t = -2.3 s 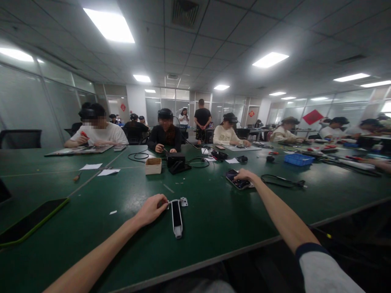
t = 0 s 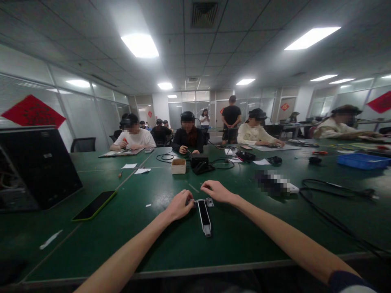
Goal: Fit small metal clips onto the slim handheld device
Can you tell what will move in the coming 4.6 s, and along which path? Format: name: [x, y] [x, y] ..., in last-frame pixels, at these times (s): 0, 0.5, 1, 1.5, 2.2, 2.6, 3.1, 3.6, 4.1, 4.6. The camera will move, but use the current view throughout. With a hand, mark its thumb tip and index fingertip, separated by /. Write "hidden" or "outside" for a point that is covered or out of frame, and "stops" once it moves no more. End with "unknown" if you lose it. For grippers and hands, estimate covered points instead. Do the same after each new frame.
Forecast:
right hand: [202, 189]/[201, 191] [195, 193]/[194, 196] [210, 194]/[209, 195] [210, 202]/[209, 201] stops

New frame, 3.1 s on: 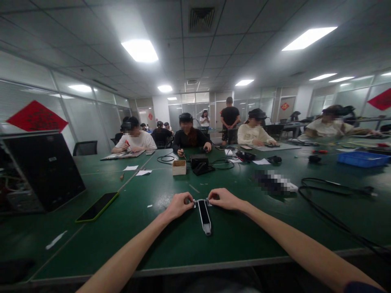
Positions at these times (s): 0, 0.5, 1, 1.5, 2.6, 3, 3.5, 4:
slim white and black handheld device: [204, 216] [204, 216] [204, 216] [204, 216] [204, 216] [204, 216] [208, 213] [235, 178]
small metal clip: [194, 204] [193, 204] [194, 204] [194, 203] [193, 204] [193, 205] [193, 204] [224, 174]
left hand: [194, 203]/[193, 203] [194, 202]/[193, 201] [194, 203]/[193, 200] [194, 203]/[193, 199] [194, 201]/[193, 197] [192, 199]/[194, 197] [191, 196]/[192, 195] [192, 199]/[194, 199]
right hand: [209, 201]/[209, 201] [209, 200]/[209, 201] [208, 199]/[209, 201] [209, 200]/[209, 200] [209, 201]/[209, 201] [201, 198]/[205, 197] [200, 207]/[201, 199] [229, 175]/[232, 171]

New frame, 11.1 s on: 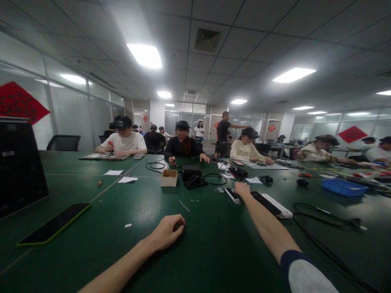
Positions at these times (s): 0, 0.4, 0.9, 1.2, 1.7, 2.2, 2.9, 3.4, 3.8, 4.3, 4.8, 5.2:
slim white and black handheld device: [233, 196] [233, 196] [233, 196] [233, 196] [230, 195] [230, 194] [230, 194] [231, 193] [232, 191] [233, 195] [219, 210] [201, 230]
left hand: [184, 227]/[185, 227] [183, 226]/[185, 227] [184, 226]/[185, 227] [184, 226]/[185, 227] [184, 227]/[185, 227] [183, 226]/[185, 227] [183, 227]/[186, 228] [184, 227]/[186, 227] [183, 227]/[186, 227] [184, 227]/[186, 228] [184, 226]/[186, 226] [186, 222]/[185, 219]
right hand: [236, 189]/[237, 186] [237, 187]/[236, 186] [231, 188]/[233, 188] [228, 194]/[232, 192] [225, 193]/[228, 193] [227, 193]/[230, 193] [226, 193]/[230, 194] [230, 194]/[231, 189] [231, 193]/[232, 188] [231, 189]/[233, 196] unknown

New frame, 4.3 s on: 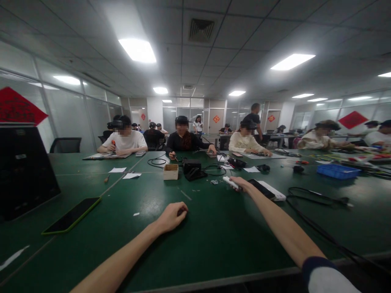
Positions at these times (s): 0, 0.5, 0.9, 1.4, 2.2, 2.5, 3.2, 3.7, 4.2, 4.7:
slim white and black handheld device: [231, 183] [218, 197] [201, 214] [196, 223] stops
small metal clip: hidden hidden [230, 176] [230, 176] hidden hidden hidden hidden [211, 192] [212, 191]
small metal clip: [214, 181] [214, 181] [214, 181] [214, 181] [214, 181] [214, 181] [214, 181] [210, 186] [207, 190] [207, 192]

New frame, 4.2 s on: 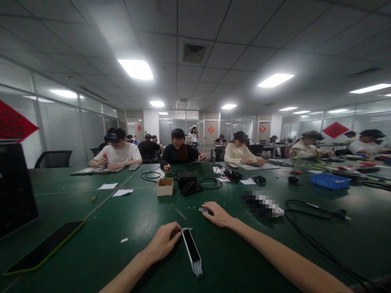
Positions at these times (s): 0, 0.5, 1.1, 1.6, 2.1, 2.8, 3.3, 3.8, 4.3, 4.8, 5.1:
right hand: [204, 211]/[202, 205] [212, 191]/[216, 193] [217, 194]/[218, 190] [219, 199]/[219, 200] [225, 209]/[224, 208] [195, 226]/[194, 228] [197, 226]/[195, 228] [196, 230]/[195, 230] [193, 233]/[192, 229] [222, 210]/[220, 209] [220, 212]/[219, 212]

